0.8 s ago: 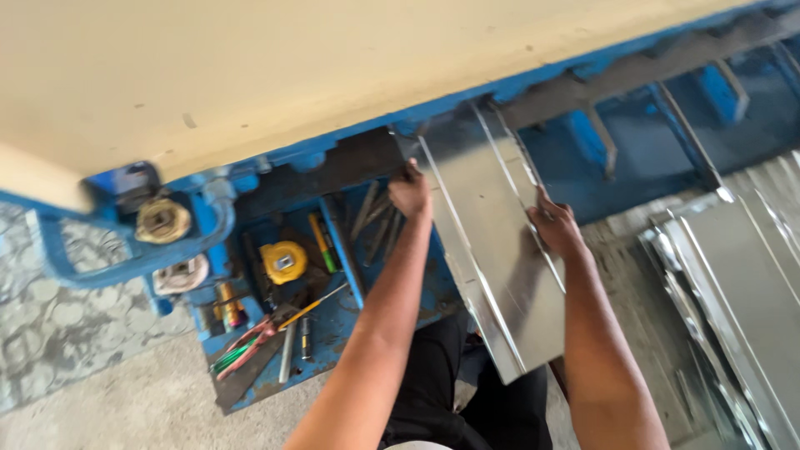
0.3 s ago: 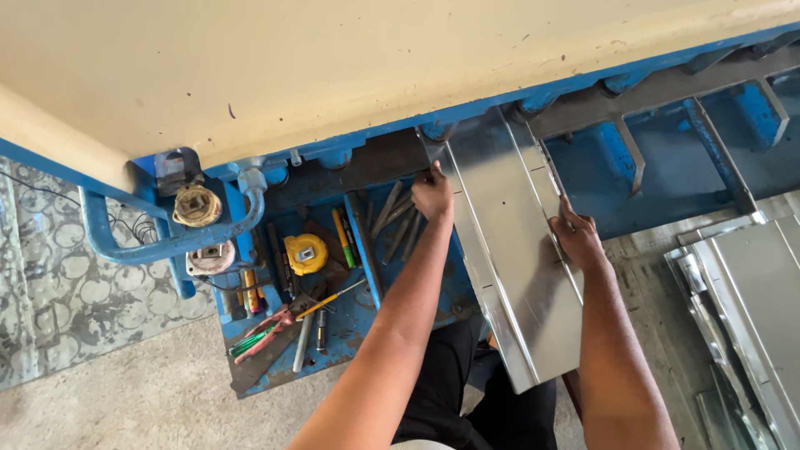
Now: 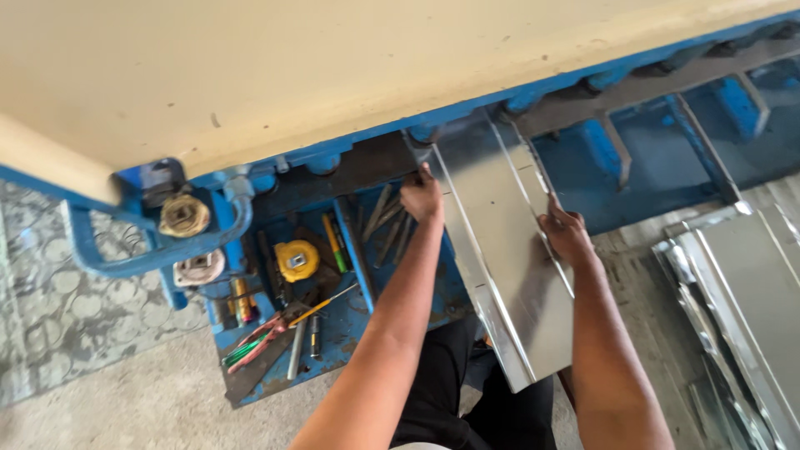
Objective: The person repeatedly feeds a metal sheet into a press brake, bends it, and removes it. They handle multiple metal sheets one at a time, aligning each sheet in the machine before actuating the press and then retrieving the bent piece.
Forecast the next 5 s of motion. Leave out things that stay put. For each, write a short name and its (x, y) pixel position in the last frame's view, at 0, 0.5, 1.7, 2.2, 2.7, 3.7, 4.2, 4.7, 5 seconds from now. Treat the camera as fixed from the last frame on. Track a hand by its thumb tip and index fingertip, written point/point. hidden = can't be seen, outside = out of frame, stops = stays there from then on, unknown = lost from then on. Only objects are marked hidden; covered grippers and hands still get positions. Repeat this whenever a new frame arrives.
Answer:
ribbed shiny metal sheet: (502, 244) (502, 243) (501, 217) (483, 210) (482, 193) (478, 226) (484, 225) (493, 203) (494, 202)
left hand: (423, 164)/(424, 176) (421, 163)/(422, 175) (422, 175)/(420, 185) (419, 178)/(419, 182) (420, 169)/(422, 176) (415, 203)/(420, 196) (423, 199)/(422, 201) (432, 173)/(430, 173) (429, 176)/(428, 176)
right hand: (537, 219)/(547, 194) (540, 219)/(551, 192) (542, 334)/(504, 280) (535, 289)/(543, 230) (533, 246)/(544, 196) (535, 267)/(540, 216) (543, 271)/(554, 221) (544, 252)/(561, 198) (545, 253)/(559, 201)

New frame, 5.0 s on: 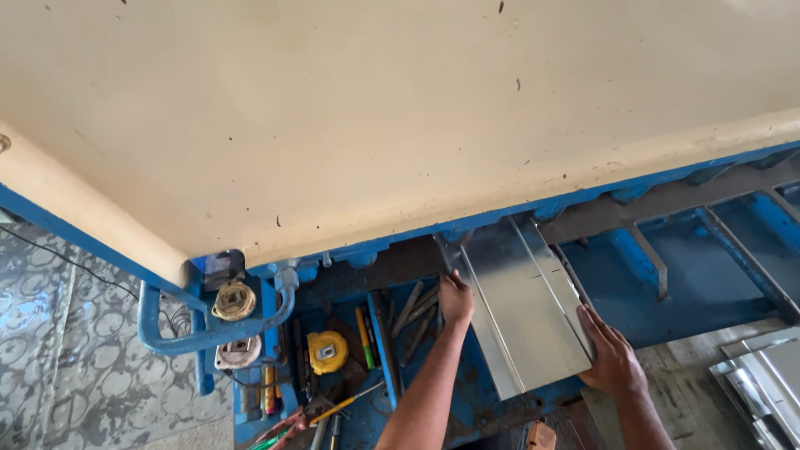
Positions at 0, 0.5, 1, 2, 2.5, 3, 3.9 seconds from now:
ribbed shiny metal sheet: (518, 301) (516, 296) (514, 287) (512, 289) (511, 289) (511, 288) (510, 281)
right hand: (572, 358)/(584, 305) (571, 351)/(581, 301) (570, 345)/(579, 298) (567, 350)/(578, 297) (566, 349)/(577, 296) (567, 347)/(578, 298) (561, 336)/(573, 291)

